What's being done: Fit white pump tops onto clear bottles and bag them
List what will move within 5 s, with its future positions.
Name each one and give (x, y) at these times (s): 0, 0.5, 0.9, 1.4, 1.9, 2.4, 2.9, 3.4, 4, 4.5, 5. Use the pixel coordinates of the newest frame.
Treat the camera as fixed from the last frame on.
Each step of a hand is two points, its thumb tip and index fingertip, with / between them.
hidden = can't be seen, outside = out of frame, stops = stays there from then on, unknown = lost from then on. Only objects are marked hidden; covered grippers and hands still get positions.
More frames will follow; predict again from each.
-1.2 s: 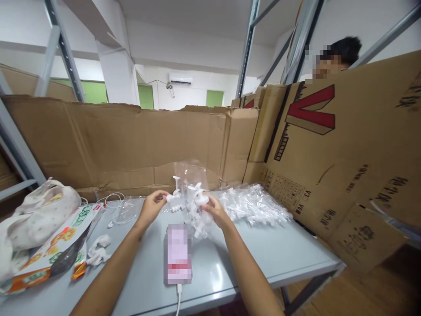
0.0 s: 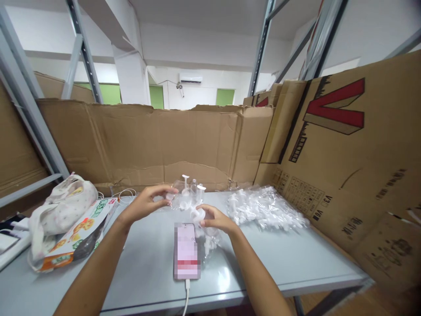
clear bag containing a pump bottle: (193, 212) (192, 203) (195, 197) (212, 187) (229, 183) (208, 193) (191, 215) (190, 215) (200, 219) (183, 211) (178, 218)
small white nozzle pieces: (171, 197) (185, 206) hidden hidden hidden hidden hidden hidden hidden hidden hidden
small white nozzle piece: hidden hidden hidden hidden (209, 235) (177, 192) (171, 198) hidden hidden hidden hidden
left hand: (172, 202)/(176, 195) (164, 185)/(172, 182) (171, 202)/(179, 201) (187, 205)/(187, 204) (212, 239)/(215, 237) (178, 193)/(178, 189) (169, 196)/(174, 198) (154, 186)/(174, 189) (192, 203)/(187, 201) (180, 196)/(174, 199) (171, 195)/(172, 197)
right hand: (201, 225)/(195, 213) (200, 218)/(198, 204) (200, 213)/(201, 198) (213, 198)/(216, 189) (226, 194)/(228, 186) (212, 205)/(209, 195) (198, 226)/(193, 213) (200, 225)/(193, 213) (200, 216)/(185, 223) (200, 199)/(198, 196) (198, 196)/(199, 197)

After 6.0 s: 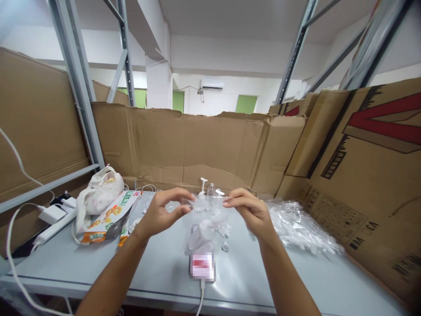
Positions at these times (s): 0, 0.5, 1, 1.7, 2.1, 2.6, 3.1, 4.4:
clear bag containing a pump bottle: (205, 226) (201, 226) (199, 230) (200, 230) (209, 224) (305, 197) (300, 216) hidden
left hand: (190, 206)/(193, 201) (189, 199)/(190, 193) (185, 196)/(185, 187) (192, 198)/(194, 194) (196, 187)/(190, 177) (199, 211)/(202, 204) (230, 251)/(232, 242) (201, 212)/(201, 208)
right hand: (236, 202)/(225, 207) (234, 210)/(232, 211) (221, 205)/(220, 209) (233, 219)/(234, 197) (215, 257)/(208, 228) (317, 222)/(325, 215) (314, 222)/(319, 216) (221, 195)/(224, 192)

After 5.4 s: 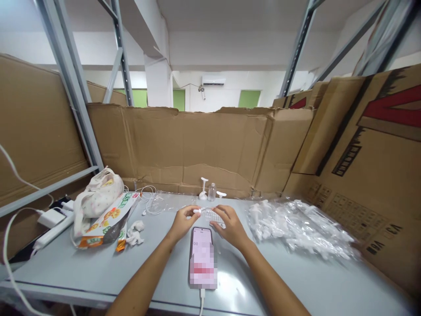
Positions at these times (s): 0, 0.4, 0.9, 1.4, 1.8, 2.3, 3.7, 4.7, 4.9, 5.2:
left hand: (201, 214)/(201, 209) (202, 213)/(202, 209) (203, 214)/(203, 209) (199, 209)/(200, 216) (203, 213)/(201, 210) (203, 218)/(206, 209) (203, 224)/(204, 218) (200, 221)/(203, 215) (202, 223)/(203, 218) (199, 220)/(203, 215)
right hand: (214, 221)/(212, 209) (213, 221)/(218, 209) (215, 215)/(221, 210) (211, 224)/(214, 214) (212, 220)/(218, 211) (215, 213)/(218, 213) (216, 214)/(218, 217) (218, 219)/(215, 205) (216, 220)/(215, 207) (220, 213)/(219, 208)

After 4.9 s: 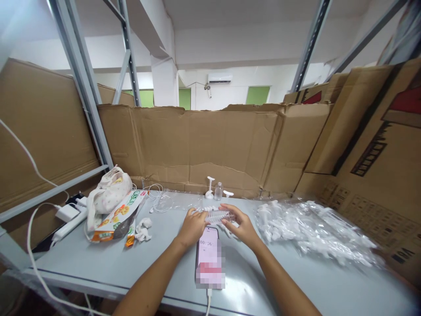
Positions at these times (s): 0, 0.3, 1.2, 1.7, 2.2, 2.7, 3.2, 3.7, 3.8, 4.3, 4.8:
clear graduated bottle: (216, 216) (217, 216) (213, 212) (214, 214) (214, 212) (211, 203) (235, 198) (233, 198) (233, 198) (226, 201) (226, 202)
clear plastic bag: hidden hidden hidden hidden hidden hidden (173, 202) (173, 202) (173, 202) (184, 202) (184, 200)
left hand: (208, 222)/(209, 217) (205, 219)/(210, 214) (203, 216)/(205, 209) (201, 214)/(203, 209) (202, 217)/(203, 211) (210, 218)/(205, 220) (207, 213)/(209, 207) (209, 211)/(209, 209) (201, 206)/(201, 202) (163, 204)/(164, 200) (162, 197)/(163, 191)
right hand: (223, 219)/(221, 206) (227, 212)/(226, 207) (225, 219)/(220, 206) (224, 210)/(223, 207) (221, 217)/(220, 209) (217, 219)/(216, 207) (230, 208)/(232, 200) (231, 208)/(233, 200) (231, 208)/(233, 199) (226, 212)/(228, 202) (227, 212)/(229, 201)

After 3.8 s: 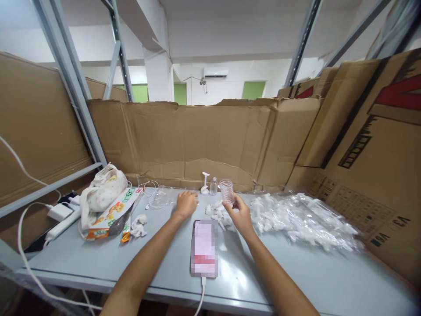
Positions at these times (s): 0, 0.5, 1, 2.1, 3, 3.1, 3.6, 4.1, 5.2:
clear graduated bottle: (227, 192) (220, 196) (220, 196) (231, 193) (208, 207) (208, 206) (207, 208) (207, 215) (206, 220)
white pump top: (205, 183) (205, 183) (205, 183) (200, 176) (192, 197) (192, 197) (193, 201) (195, 204) (201, 201)
clear plastic bag: (167, 198) (179, 198) (178, 195) (164, 199) stops
left hand: (196, 201)/(197, 197) (159, 200)/(160, 197) (157, 194)/(158, 188) (203, 183)/(205, 176) (193, 198)/(194, 190) (192, 199)/(193, 191) (195, 201)/(192, 196) (197, 209)/(193, 201) (203, 207)/(197, 185)
right hand: (225, 202)/(227, 193) (220, 206)/(222, 196) (221, 206)/(223, 196) (227, 201)/(231, 192) (214, 214)/(213, 201) (217, 213)/(213, 202) (221, 213)/(212, 206) (209, 222)/(206, 211) (210, 221)/(204, 209)

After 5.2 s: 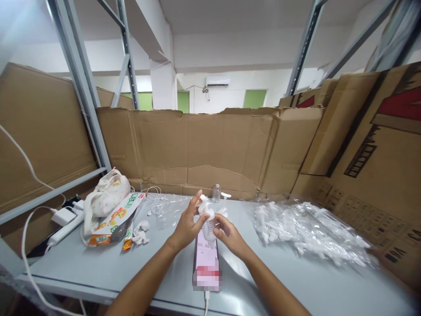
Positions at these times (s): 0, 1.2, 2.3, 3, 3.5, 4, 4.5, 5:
clear graduated bottle: (210, 228) (193, 242) (210, 206) (204, 204) (202, 205) (206, 196) (215, 191) (187, 261)
white pump top: (206, 209) (215, 233) (218, 212) (210, 218) (210, 224) (213, 215) (220, 211) (201, 300)
clear plastic bag: (170, 209) (170, 209) (180, 206) (196, 216) (207, 210) (201, 213) (182, 220) (183, 234)
small white screw tip: hidden (173, 246) hidden (197, 192) (196, 191) (202, 182) (212, 177) (178, 238)
left hand: (207, 215)/(201, 192) (214, 225)/(214, 202) (162, 204)/(161, 193) (188, 231)/(174, 210) (182, 225)/(182, 233) (180, 241)/(183, 222) (172, 233)/(174, 222) (173, 231)/(177, 221)
right hand: (213, 230)/(207, 217) (225, 223)/(213, 229) (223, 215)/(218, 210) (216, 229)/(208, 221) (215, 235)/(208, 228) (217, 226)/(211, 217) (219, 223)/(215, 213) outside/(189, 308)

